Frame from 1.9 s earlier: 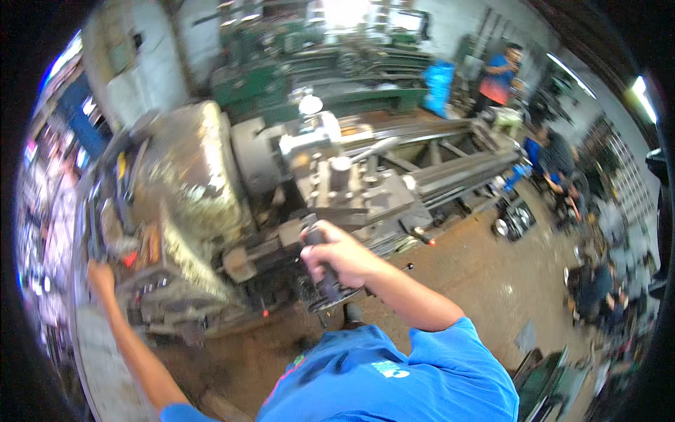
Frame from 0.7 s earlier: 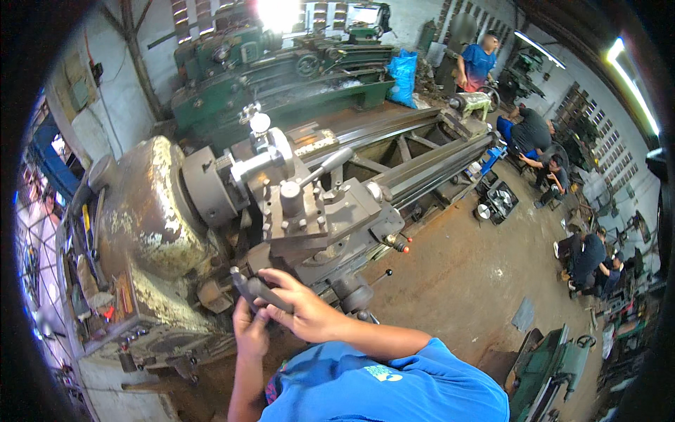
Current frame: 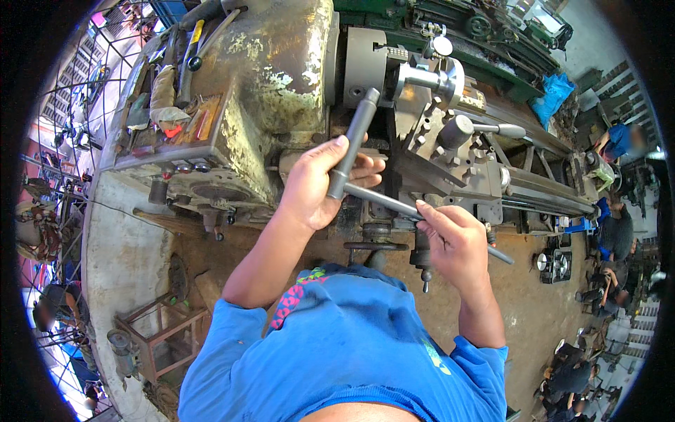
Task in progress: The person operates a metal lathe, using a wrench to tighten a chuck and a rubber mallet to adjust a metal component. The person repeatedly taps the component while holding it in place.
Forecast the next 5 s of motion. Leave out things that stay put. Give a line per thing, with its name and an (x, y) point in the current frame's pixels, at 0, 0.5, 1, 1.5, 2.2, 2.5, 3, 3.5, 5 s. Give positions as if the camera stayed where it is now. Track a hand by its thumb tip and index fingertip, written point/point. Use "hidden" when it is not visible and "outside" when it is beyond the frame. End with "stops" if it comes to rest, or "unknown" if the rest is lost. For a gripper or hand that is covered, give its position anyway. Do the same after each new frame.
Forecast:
T-handle steel chuck wrench: (364, 190) (371, 197) (409, 183) (459, 97) (377, 16) (363, 3) (356, 1) outside (397, 44)
left hand: (336, 137)/(360, 141) (382, 202)/(374, 167) (366, 138)/(360, 103) (374, 78)/(374, 47) outside outside (341, 2)/outside outside (368, 35)/(369, 25)
right hand: (421, 226)/(419, 204) (390, 225)/(406, 183) (416, 201)/(422, 186) (466, 120)/(477, 108) (376, 24)/(375, 12) (356, 3)/outside outside (411, 2)/(426, 12) (446, 73)/(454, 73)

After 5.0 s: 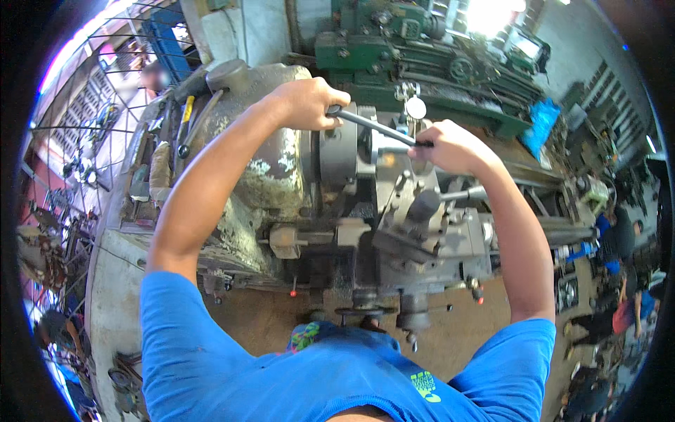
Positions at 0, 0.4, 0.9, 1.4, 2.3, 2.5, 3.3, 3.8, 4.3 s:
T-handle steel chuck wrench: (364, 122) (351, 55) (358, 67) (356, 77) (350, 77) (354, 101) (359, 81) (350, 130) (359, 223)
left hand: (337, 117)/(338, 105) (330, 62)/(316, 55) (341, 75)/(329, 68) (335, 87)/(330, 77) (335, 87)/(330, 77) (339, 109)/(329, 95) (344, 90)/(337, 77) (333, 142)/(324, 132) (330, 211)/(324, 209)
right hand: (412, 147)/(422, 143) (431, 84)/(441, 68) (442, 89)/(447, 83) (398, 81)/(408, 62) (387, 84)/(420, 91) (399, 103)/(424, 99) (402, 87)/(423, 82) (408, 139)/(424, 132) (371, 156)/(360, 121)

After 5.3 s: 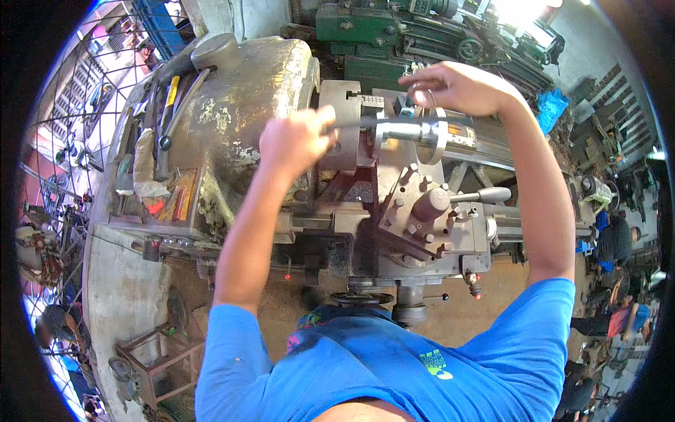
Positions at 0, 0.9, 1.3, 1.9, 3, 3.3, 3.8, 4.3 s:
T-handle steel chuck wrench: (359, 122) (363, 84) (365, 62) (381, 63) (388, 62) (154, 82) (131, 135) hidden
left hand: (335, 136)/(322, 126) (339, 87)/(334, 72) (351, 67)/(345, 56) (373, 60)/(380, 40) (360, 65)/(372, 38) (154, 66)/(142, 68) (132, 146)/(122, 153) (197, 110)/(177, 104)
right hand: (408, 102)/(402, 80) (421, 114)/(424, 113) (406, 87)/(425, 115) (420, 93)/(456, 118) (440, 99)/(449, 81) (479, 153)/(486, 137) (461, 167)/(471, 164) (460, 168)/(470, 166)

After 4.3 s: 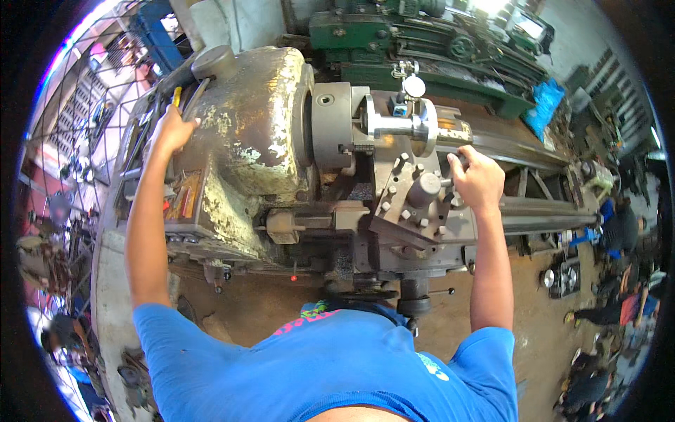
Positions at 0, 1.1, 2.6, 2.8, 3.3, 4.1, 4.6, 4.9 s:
rubber mallet with yellow and black handle: (176, 99) (150, 75) (517, 263) (510, 262) (504, 313) (510, 295) (510, 296) (507, 300)
cross-slide crank with round dial: (415, 302) (415, 302) (415, 302) (415, 302) (414, 308) (411, 312) (413, 311) (409, 321)
left hand: (199, 117)/(180, 113) (144, 114)/(138, 124) (355, 303)/(350, 302) (387, 326)/(382, 316) (413, 328)/(411, 319) (409, 328)/(409, 327) (421, 322)/(412, 305) (405, 329)/(412, 321)
right hand: (451, 156)/(462, 154) (444, 161)/(454, 155) (512, 264)/(512, 269) (504, 261)/(504, 268) (495, 312)/(502, 314) (503, 295)/(505, 299) (504, 295)/(507, 298) (501, 300)/(504, 302)

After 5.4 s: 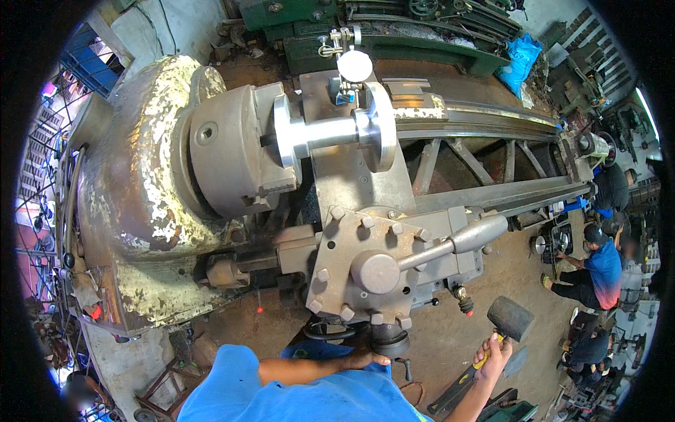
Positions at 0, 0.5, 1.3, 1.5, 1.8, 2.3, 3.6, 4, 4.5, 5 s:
rubber mallet with yellow and black handle: (500, 337) (498, 338) (498, 333) (495, 330) (495, 329) (487, 338) (483, 341) (549, 277) (475, 149) (476, 154)
dark spoked carriage handwheel: (330, 330) (330, 330) (333, 330) (332, 329) (333, 330) (330, 329) (330, 328) (340, 347) stops
left hand: (389, 364)/(397, 343) (393, 356)/(394, 338) (316, 325)/(322, 326) (315, 325)/(320, 326) (326, 327)/(334, 329) (393, 355)/(390, 350) (312, 327)/(307, 330) (251, 79)/(246, 99) (266, 83)/(263, 86) (262, 136)/(260, 118)
right hand: (495, 333)/(496, 333) (491, 334)/(492, 333) (492, 329)/(493, 330) (489, 326)/(490, 328) (489, 325)/(490, 327) (481, 334)/(483, 335) (480, 333)/(480, 338) (535, 270)/(544, 261) (467, 155)/(478, 142) (466, 157)/(475, 142)

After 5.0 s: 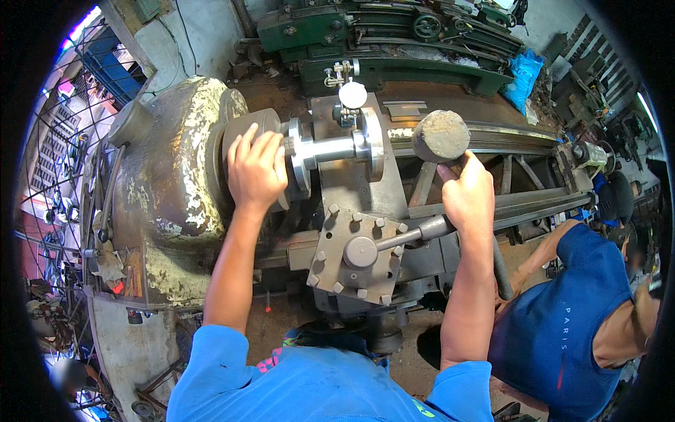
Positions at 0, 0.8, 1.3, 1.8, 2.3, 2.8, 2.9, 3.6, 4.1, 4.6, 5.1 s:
left hand: (279, 151)/(277, 136) (271, 223)/(278, 212) (273, 116)/(272, 102) (288, 179)/(283, 154) (309, 322)/(310, 314) (393, 355)/(387, 340) (395, 350)/(389, 340) (387, 353)/(386, 336) (383, 353)/(381, 332) (374, 350)/(390, 333) (389, 350)/(388, 335)
right hand: (443, 167)/(452, 154) (441, 166)/(450, 154) (440, 165)/(449, 155) (439, 165)/(448, 157) (440, 165)/(449, 156) (446, 173)/(457, 162) (447, 175)/(458, 163) (442, 174)/(453, 166) stops

